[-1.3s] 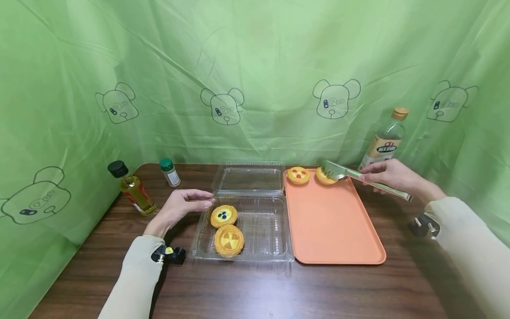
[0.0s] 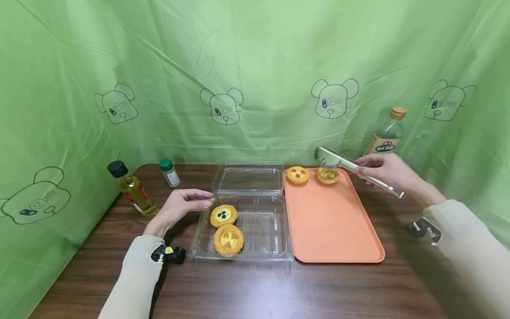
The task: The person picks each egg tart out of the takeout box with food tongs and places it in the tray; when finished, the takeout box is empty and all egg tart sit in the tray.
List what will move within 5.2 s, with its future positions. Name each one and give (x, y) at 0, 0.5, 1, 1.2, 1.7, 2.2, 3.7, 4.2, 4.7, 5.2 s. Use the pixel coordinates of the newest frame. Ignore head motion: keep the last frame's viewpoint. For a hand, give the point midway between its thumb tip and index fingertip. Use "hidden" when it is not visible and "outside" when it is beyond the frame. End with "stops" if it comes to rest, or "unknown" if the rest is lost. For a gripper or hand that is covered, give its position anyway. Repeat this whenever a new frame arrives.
metal food tongs: (356, 170) (336, 170) (309, 185) (301, 193) (284, 212) (276, 221) (270, 228) (283, 220) (302, 204) (328, 192)
egg tart with yellow fruit wedges: (229, 240) (229, 240) (229, 240) (229, 240) (229, 240) (229, 240) (227, 241) (236, 231) (255, 209) (279, 192)
right hand: (356, 167) (335, 168) (307, 183) (299, 192) (282, 212) (274, 220) (267, 230) (279, 221) (301, 207) (327, 192)

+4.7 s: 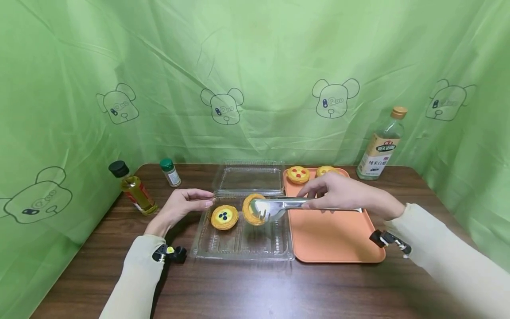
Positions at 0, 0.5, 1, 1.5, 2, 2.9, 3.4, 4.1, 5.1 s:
metal food tongs: (303, 204) (328, 192) (344, 187) (350, 190) (348, 192) (348, 191) (350, 180) (324, 181) (283, 207)
egg tart with yellow fruit wedges: (256, 209) (280, 192) (296, 185) (304, 189) stops
right hand: (301, 207) (327, 192) (341, 188) (346, 190) (346, 193) (345, 191) (345, 177) (320, 180) (279, 207)

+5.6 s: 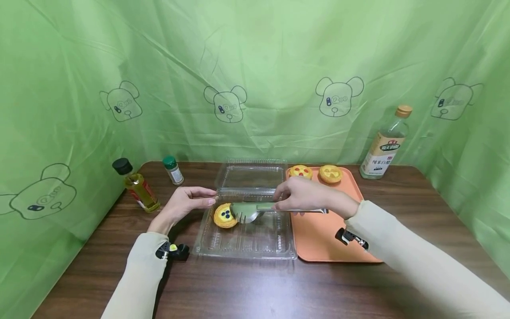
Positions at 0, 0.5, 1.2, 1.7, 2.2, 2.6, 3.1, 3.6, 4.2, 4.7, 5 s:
metal food tongs: (277, 207) (271, 208) (263, 210) (265, 213) (270, 209) (285, 202) (311, 194) (336, 189) (365, 190) (381, 196) (384, 200)
egg tart with blueberries: (226, 215) (226, 215) (226, 216) (225, 219) (229, 213) (241, 202) (263, 189) (287, 179) (317, 177) (332, 184) (335, 190)
right hand: (272, 209) (266, 210) (258, 212) (258, 214) (265, 209) (280, 202) (305, 195) (333, 188) (362, 189) (378, 195) (380, 198)

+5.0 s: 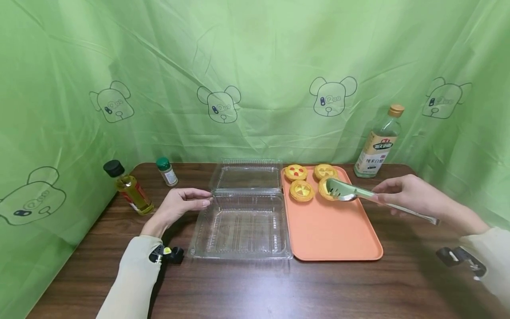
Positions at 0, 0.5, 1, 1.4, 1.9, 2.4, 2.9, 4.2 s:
metal food tongs: (378, 198) (378, 202) (376, 200) (378, 200) (384, 196) (390, 195) (396, 201) (393, 200)
right hand: (374, 196) (374, 200) (372, 199) (374, 197) (380, 194) (386, 192) (395, 196) (404, 202)

